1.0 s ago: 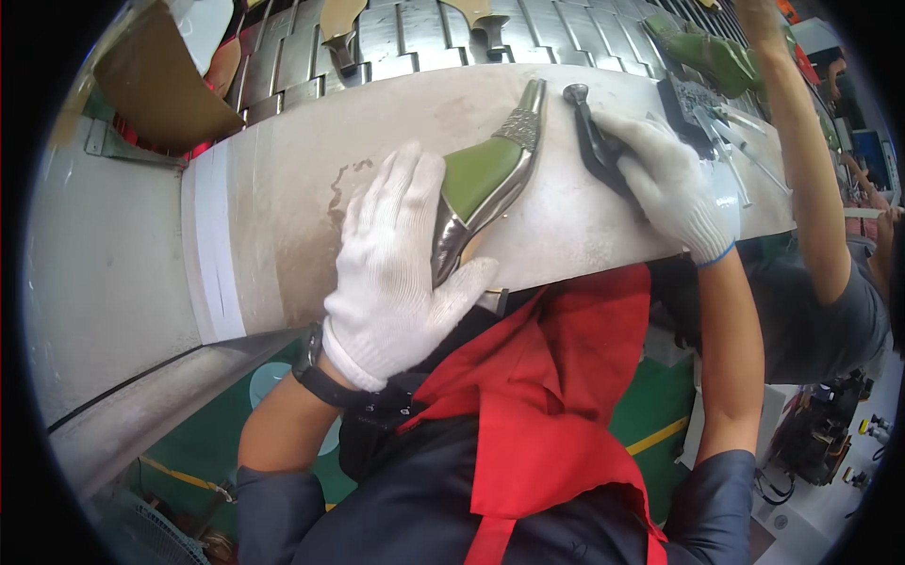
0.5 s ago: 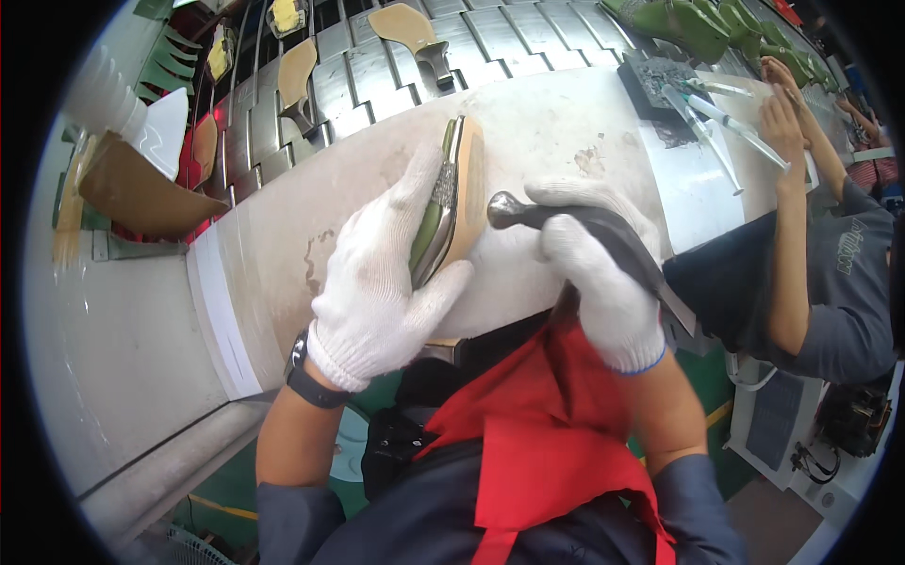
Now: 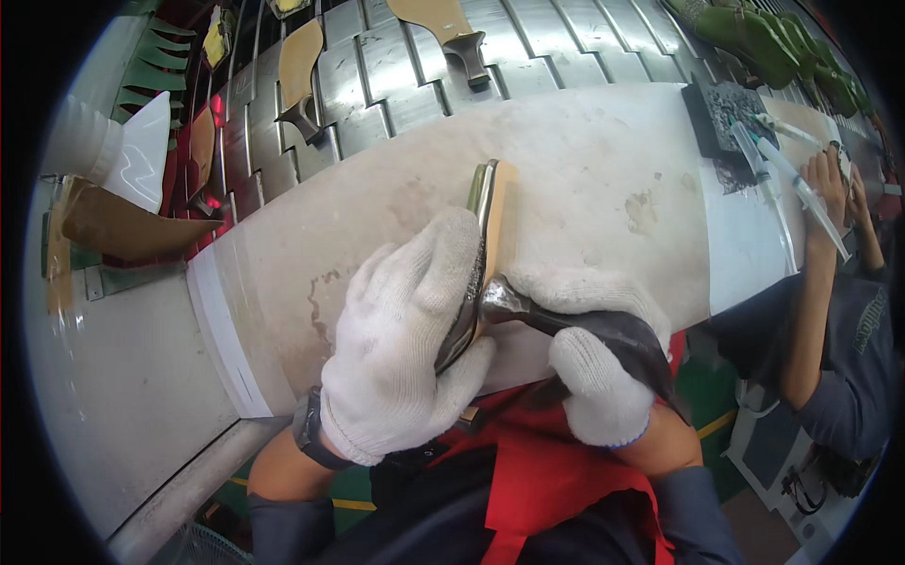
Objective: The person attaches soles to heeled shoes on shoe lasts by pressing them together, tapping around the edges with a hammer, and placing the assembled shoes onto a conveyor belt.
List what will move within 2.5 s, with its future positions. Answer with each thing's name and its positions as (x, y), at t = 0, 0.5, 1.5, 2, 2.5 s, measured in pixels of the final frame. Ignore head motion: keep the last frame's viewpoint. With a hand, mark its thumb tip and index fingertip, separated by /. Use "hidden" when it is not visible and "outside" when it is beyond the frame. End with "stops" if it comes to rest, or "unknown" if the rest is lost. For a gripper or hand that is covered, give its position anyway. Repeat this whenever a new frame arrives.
green heeled shoe on a last: (474, 282) (468, 282) (450, 297) (437, 302) (434, 299)
black metal shoe hammer: (601, 332) (608, 307) (489, 442) (554, 381) (482, 436)
left hand: (462, 332)/(459, 203) (470, 328)/(450, 202) (455, 359)/(421, 235) (430, 374)/(398, 262) (439, 371)/(394, 258)
right hand: (554, 328)/(535, 275) (545, 321)/(532, 260) (457, 421)/(448, 391) (503, 368)/(481, 326) (458, 425)/(443, 396)

